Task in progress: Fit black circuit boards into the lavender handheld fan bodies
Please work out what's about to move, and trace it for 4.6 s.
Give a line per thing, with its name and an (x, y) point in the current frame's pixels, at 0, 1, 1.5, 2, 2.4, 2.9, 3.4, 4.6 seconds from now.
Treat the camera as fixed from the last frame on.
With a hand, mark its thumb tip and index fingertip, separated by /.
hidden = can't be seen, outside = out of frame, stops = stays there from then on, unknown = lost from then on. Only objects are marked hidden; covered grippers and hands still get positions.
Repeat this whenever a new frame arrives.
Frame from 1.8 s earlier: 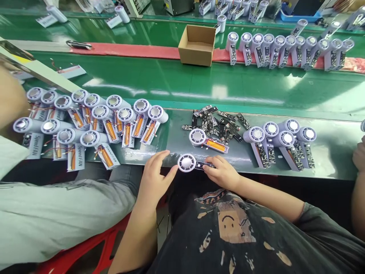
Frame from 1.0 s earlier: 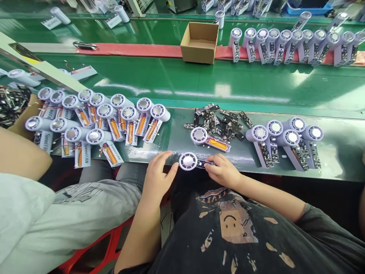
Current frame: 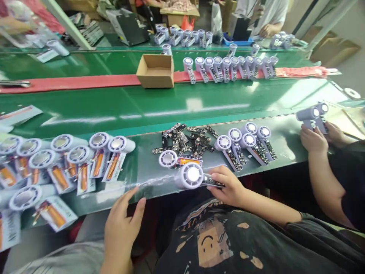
lavender fan with circuit board: (200, 178) (218, 158) (230, 150) (234, 139) (242, 133) (247, 129) stops
lavender fan with orange battery: (178, 161) (178, 171) (179, 171) (188, 170) (194, 174) (218, 165) (217, 161) (192, 168)
lavender fan with circuit board: (228, 151) (227, 149) (242, 145) (246, 134) (253, 130) (258, 127) stops
lavender fan with circuit board: (237, 144) (237, 144) (251, 140) (257, 131) (263, 127) (266, 123) stops
lavender fan with circuit board: (253, 148) (253, 148) (264, 148) (270, 147) (276, 145) (278, 142) stops
lavender fan with circuit board: (252, 133) (252, 133) (264, 134) (271, 131) (278, 128) (282, 127) stops
lavender fan with circuit board: (266, 141) (266, 141) (277, 139) (285, 137) (292, 135) (295, 133) stops
left hand: (141, 199)/(138, 190) (193, 180)/(202, 175) (192, 182)/(202, 177) (202, 180)/(211, 177) (208, 187)/(217, 183) (231, 181)/(235, 180) (194, 187)/(201, 183) (177, 176)/(180, 173)
right hand: (209, 186)/(208, 178) (220, 165)/(222, 147) (231, 157)/(238, 142) (236, 145)/(244, 132) (243, 140)/(251, 127) (237, 158)/(235, 148) (224, 174)/(218, 161) (203, 179)/(197, 164)

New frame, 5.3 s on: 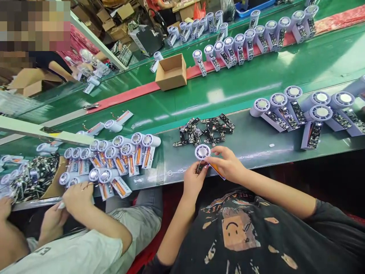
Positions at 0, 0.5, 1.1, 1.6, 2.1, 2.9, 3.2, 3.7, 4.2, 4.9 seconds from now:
black circuit board: (200, 167) (197, 168) (196, 167) (182, 175) (176, 166) (196, 170) (200, 171) (201, 172) stops
left hand: (207, 166)/(205, 164) (203, 166)/(203, 168) (203, 166)/(202, 167) (184, 175)/(184, 174) (178, 168)/(173, 166) (197, 172)/(198, 165) (201, 175)/(201, 165) (202, 174)/(200, 166) (202, 175)/(201, 167) (205, 174)/(204, 167)
right hand: (214, 161)/(206, 160) (217, 158)/(211, 157) (205, 171)/(200, 169) (204, 163)/(202, 164) (204, 164)/(202, 165) (202, 164)/(204, 168) (204, 164)/(208, 169) (217, 165)/(211, 160) (219, 157)/(217, 159) (206, 168)/(209, 170)

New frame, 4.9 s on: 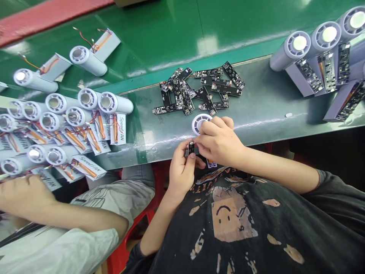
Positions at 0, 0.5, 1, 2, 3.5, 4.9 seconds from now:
right hand: (195, 142)/(199, 144) (202, 150)/(197, 138) (216, 129)/(206, 125) (201, 141)/(199, 145) (209, 144)/(203, 144) (198, 141)/(202, 143)

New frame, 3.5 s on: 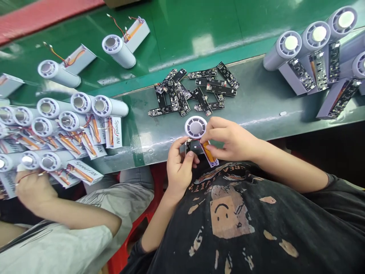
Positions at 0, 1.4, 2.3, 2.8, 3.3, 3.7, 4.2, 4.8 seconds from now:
lavender fan with orange battery: (201, 138) (202, 138) (202, 137) (201, 136) (197, 135) (197, 129) (195, 133) (196, 133)
black circuit board: (188, 148) (190, 149) (191, 147) (192, 146) (210, 144) (210, 145) (208, 142) (211, 139)
left hand: (192, 150)/(187, 138) (194, 152)/(190, 140) (195, 150)/(192, 139) (196, 150)/(194, 136) (189, 173)/(190, 140) (207, 144)/(206, 131) (191, 139)/(195, 137) (192, 138)/(196, 139)
right hand: (206, 144)/(199, 144) (195, 141)/(199, 143) (196, 139)/(197, 142) (197, 135)/(194, 137) (206, 153)/(205, 154) (209, 152)/(206, 154) (202, 144)/(204, 148) (206, 141)/(207, 145)

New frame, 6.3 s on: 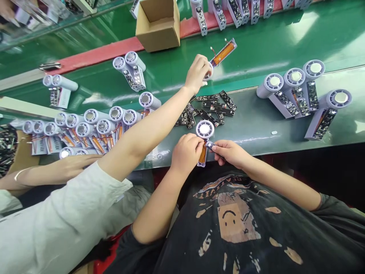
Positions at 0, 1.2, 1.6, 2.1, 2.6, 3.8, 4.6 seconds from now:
lavender fan with orange battery: (204, 140) (210, 141) (213, 143) (209, 146) (210, 147) (214, 144) (214, 143)
black circuit board: (213, 148) (221, 142) (221, 143) (216, 144) (217, 146) (220, 144) (220, 144)
left hand: (201, 142)/(202, 146) (212, 101)/(217, 86) (208, 141)/(209, 129) (209, 150)/(212, 141) (210, 149)/(212, 142) (213, 148)/(217, 149) (210, 141)/(213, 142)
right hand: (209, 149)/(212, 153) (220, 145)/(217, 139) (220, 145)/(218, 141) (222, 146)/(215, 142) (218, 148)/(212, 143) (222, 146)/(217, 140) (223, 146)/(217, 142)

